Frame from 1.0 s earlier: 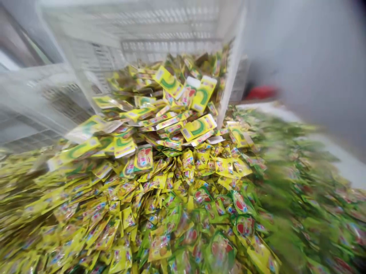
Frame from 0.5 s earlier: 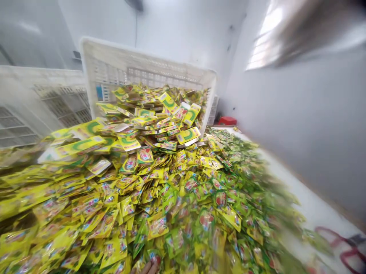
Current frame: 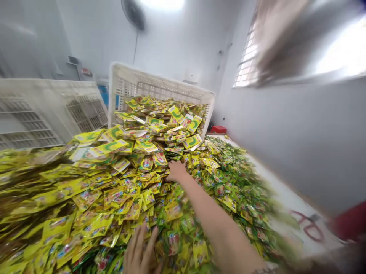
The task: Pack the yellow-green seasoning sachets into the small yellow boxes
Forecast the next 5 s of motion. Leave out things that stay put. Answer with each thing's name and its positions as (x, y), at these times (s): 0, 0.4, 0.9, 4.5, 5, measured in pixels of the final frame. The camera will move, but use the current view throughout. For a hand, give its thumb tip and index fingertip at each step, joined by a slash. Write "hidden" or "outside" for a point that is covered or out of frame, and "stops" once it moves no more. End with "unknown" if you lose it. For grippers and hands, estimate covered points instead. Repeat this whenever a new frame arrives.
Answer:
white plastic crate: (160, 103) (160, 103) (160, 103) (151, 99) (162, 108)
left hand: (159, 246)/(154, 226) (185, 237)/(180, 215) (201, 247)/(201, 224) unknown
right hand: (165, 178)/(165, 165) (190, 190)/(186, 177) (213, 180)/(213, 174) (208, 137)/(208, 135) (203, 220)/(200, 221)

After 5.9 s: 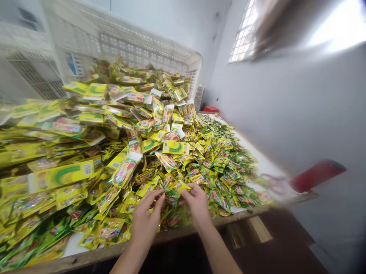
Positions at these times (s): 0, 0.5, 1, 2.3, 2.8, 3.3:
small yellow box: (126, 170) (126, 170) (126, 170) outside outside outside
bunch of yellow-green sachets: (174, 192) (180, 195) (168, 215) (158, 256) hidden hidden
left hand: (165, 196)/(167, 192) (170, 202)/(168, 198) (162, 216)/(164, 210) outside/(159, 273) outside/(162, 273) outside/(151, 269)
right hand: (182, 189)/(184, 188) (190, 192)/(193, 187) (163, 221)/(166, 215) (159, 265)/(160, 252) outside outside/(153, 268)

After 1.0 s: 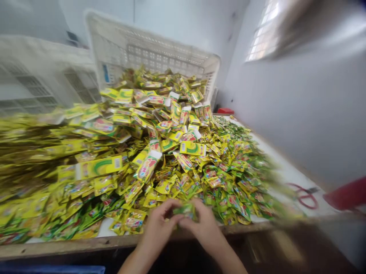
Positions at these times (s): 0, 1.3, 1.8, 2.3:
small yellow box: (148, 167) outside outside outside
bunch of yellow-green sachets: (186, 212) (177, 249) hidden hidden
left hand: (180, 212)/(182, 206) outside/(178, 266) outside/(181, 267) (168, 266)/(171, 260)
right hand: (182, 216)/(184, 211) (179, 258)/(180, 246) outside (174, 269)/(173, 260)

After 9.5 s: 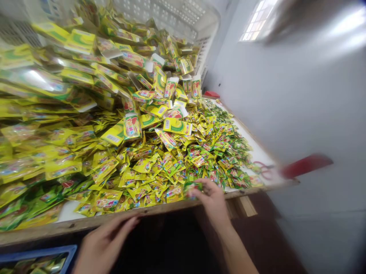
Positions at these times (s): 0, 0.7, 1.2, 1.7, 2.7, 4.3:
small yellow box: (115, 134) (115, 134) (115, 134) (115, 134) (86, 125) hidden
bunch of yellow-green sachets: (193, 188) (170, 195) (167, 193) (164, 190) (170, 207) (165, 242)
left hand: (146, 215)/(147, 210) (165, 200)/(167, 190) (160, 192)/(163, 193) (160, 195)/(160, 193) (88, 133)/(80, 126) unknown
right hand: (193, 188)/(195, 181) (173, 197)/(174, 194) (169, 187)/(173, 186) (166, 192)/(174, 188) (169, 200)/(169, 199) (160, 261)/(164, 236)

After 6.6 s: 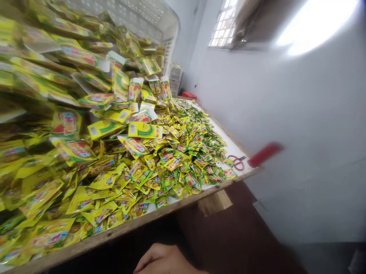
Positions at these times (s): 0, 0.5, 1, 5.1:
small yellow box: (145, 130) (145, 130) (145, 130) outside
right hand: outside/(136, 266) (194, 183)/(193, 183) (171, 165)/(176, 166) outside

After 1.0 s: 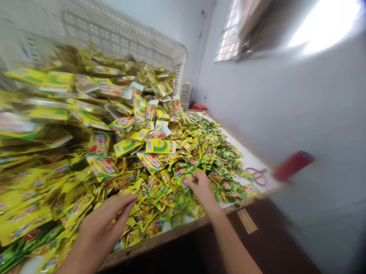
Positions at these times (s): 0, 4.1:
small yellow box: (161, 146) outside
right hand: (186, 179)/(191, 180) outside

